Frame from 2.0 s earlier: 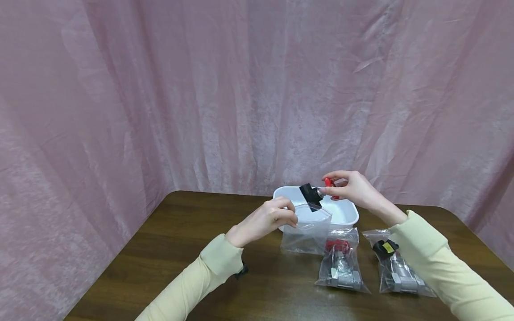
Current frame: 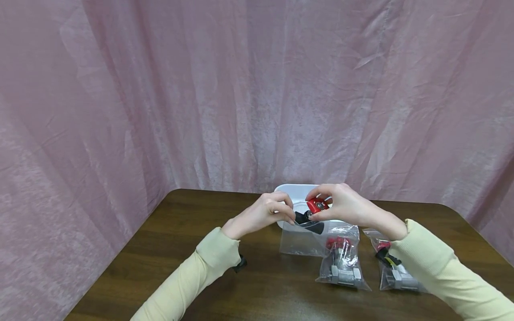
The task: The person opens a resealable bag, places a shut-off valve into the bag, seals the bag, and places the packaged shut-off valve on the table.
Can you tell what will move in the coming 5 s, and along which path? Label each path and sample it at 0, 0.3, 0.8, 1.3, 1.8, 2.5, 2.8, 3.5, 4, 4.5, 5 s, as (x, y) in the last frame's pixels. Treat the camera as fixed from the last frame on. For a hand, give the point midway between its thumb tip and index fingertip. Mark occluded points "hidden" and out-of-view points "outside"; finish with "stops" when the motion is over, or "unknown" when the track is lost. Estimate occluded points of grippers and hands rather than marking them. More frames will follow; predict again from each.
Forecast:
black shut-off valve with red handwheel: (312, 215) (310, 226) (309, 235) (307, 242) (304, 244) (304, 246) (305, 246) (302, 244) (300, 248) stops
clear resealable plastic bag: (304, 234) (302, 238) stops
left hand: (292, 222) (293, 231) (296, 238) (295, 244) (294, 246) (293, 243) (293, 243) (291, 235) (288, 224) (285, 222) (281, 217)
right hand: (306, 210) (302, 221) (301, 233) (299, 242) (295, 243) (304, 233) (316, 243) (319, 235) (319, 226) stops

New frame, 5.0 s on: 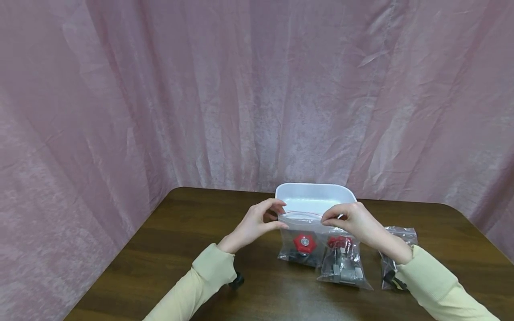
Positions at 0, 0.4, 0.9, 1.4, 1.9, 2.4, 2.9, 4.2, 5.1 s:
right hand: (319, 223) (320, 223) (320, 222) (320, 217) (294, 219) (289, 218) (290, 219) (293, 219) (298, 220)

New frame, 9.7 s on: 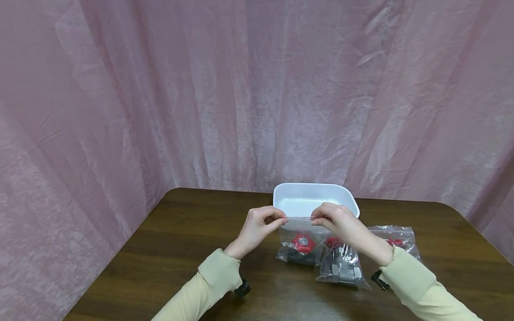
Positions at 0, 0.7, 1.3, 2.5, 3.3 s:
black shut-off valve with red handwheel: (302, 249) (302, 248) (302, 249) (289, 258) (286, 266)
clear resealable plastic bag: (301, 242) (301, 242) (301, 241) (290, 244) (286, 254)
left hand: (284, 220) (284, 220) (286, 224) (277, 218) (272, 227)
right hand: (309, 221) (317, 222) (317, 218) (304, 231) (298, 238)

